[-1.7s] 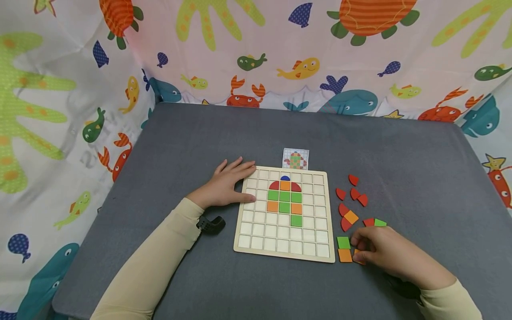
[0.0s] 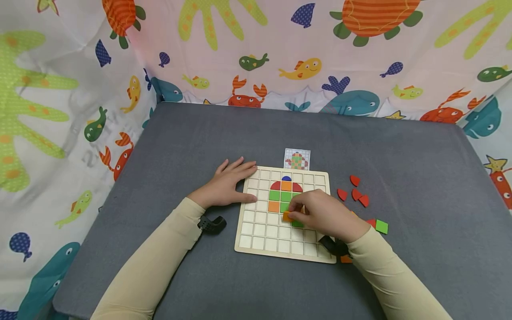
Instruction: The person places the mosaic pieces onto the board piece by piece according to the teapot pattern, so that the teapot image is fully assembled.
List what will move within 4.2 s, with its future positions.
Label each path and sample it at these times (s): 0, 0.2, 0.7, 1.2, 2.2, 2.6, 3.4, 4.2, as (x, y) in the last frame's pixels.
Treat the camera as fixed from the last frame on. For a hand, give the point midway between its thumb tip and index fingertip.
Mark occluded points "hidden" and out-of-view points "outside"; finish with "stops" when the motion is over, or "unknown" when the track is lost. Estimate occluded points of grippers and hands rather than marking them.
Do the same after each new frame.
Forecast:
green square tile: (344, 243) (344, 243) (344, 243) (344, 243) (344, 243) (343, 243) (328, 227) (276, 216)
right hand: (291, 217) (288, 218) (287, 220) (305, 213) (340, 230) (341, 245) (329, 228) (278, 216)

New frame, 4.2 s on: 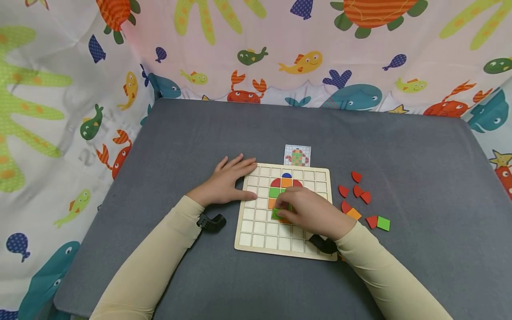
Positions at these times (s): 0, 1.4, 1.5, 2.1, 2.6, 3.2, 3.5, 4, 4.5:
orange square tile: (347, 256) (347, 256) (347, 256) (347, 256) (347, 256) (347, 256) (343, 254) (333, 241) (309, 232)
right hand: (278, 214) (305, 212) (309, 211) (340, 222) (341, 245) (343, 255) (343, 253) (336, 242) (315, 234)

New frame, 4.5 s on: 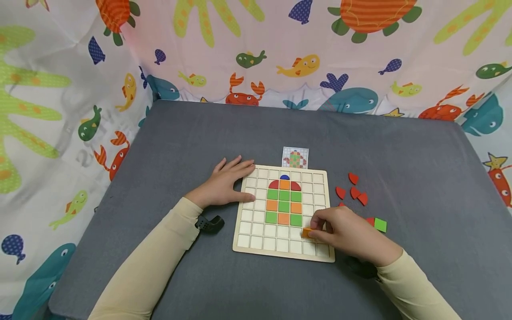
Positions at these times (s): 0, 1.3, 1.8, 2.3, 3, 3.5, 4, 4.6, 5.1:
orange square tile: (307, 233) (296, 234) stops
green square tile: (380, 225) (380, 225) hidden hidden (375, 223) (346, 212) (305, 216) (282, 229) (282, 232)
right hand: (313, 235) (309, 226) (341, 215) (366, 217) (373, 223) (346, 213) (312, 217) (286, 228) (286, 230)

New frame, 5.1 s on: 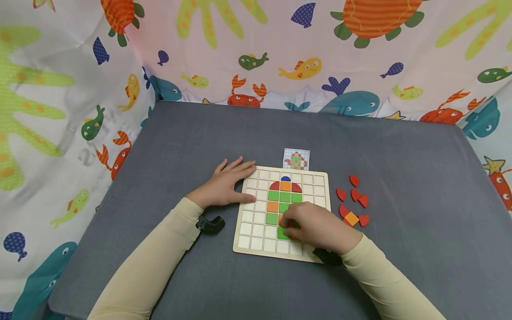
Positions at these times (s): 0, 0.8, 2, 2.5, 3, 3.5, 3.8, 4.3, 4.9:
orange square tile: (351, 219) hidden (349, 218) (343, 210) (319, 204) (287, 213) (271, 211) (268, 228) (269, 232)
right hand: (286, 231) (323, 210) (348, 220) (345, 213) (321, 207) (290, 214) (277, 218) (270, 227) (275, 227)

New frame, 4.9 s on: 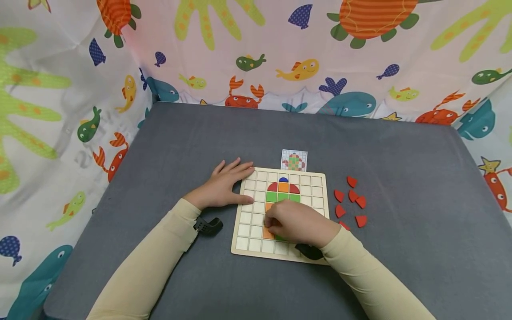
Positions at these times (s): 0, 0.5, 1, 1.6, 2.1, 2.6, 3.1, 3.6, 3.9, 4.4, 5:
red quarter-circle tile: (338, 196) (338, 196) (338, 196) (339, 193) (332, 193) (309, 195) (305, 200) stops
right hand: (273, 228) (311, 203) (336, 198) (337, 197) (332, 195) (312, 196) (307, 201) (317, 198) (329, 203) (338, 212) (333, 206)

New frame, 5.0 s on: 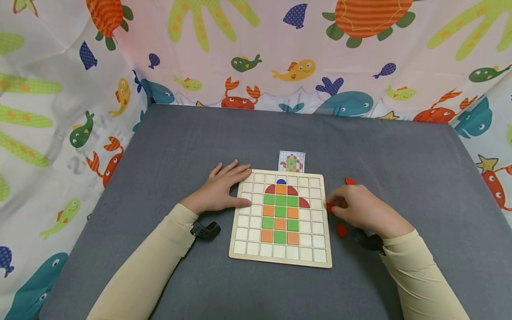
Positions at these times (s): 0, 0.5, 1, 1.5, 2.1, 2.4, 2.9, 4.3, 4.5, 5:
red quarter-circle tile: (330, 207) (317, 213) stops
red quarter-circle tile: (342, 230) (342, 230) (342, 230) (342, 230) (340, 227) (343, 220) (325, 224) (317, 226) stops
right hand: (330, 208) (319, 212) (317, 213) (321, 214) (337, 229) (345, 225) (325, 223) (335, 210) (348, 202) (358, 201)

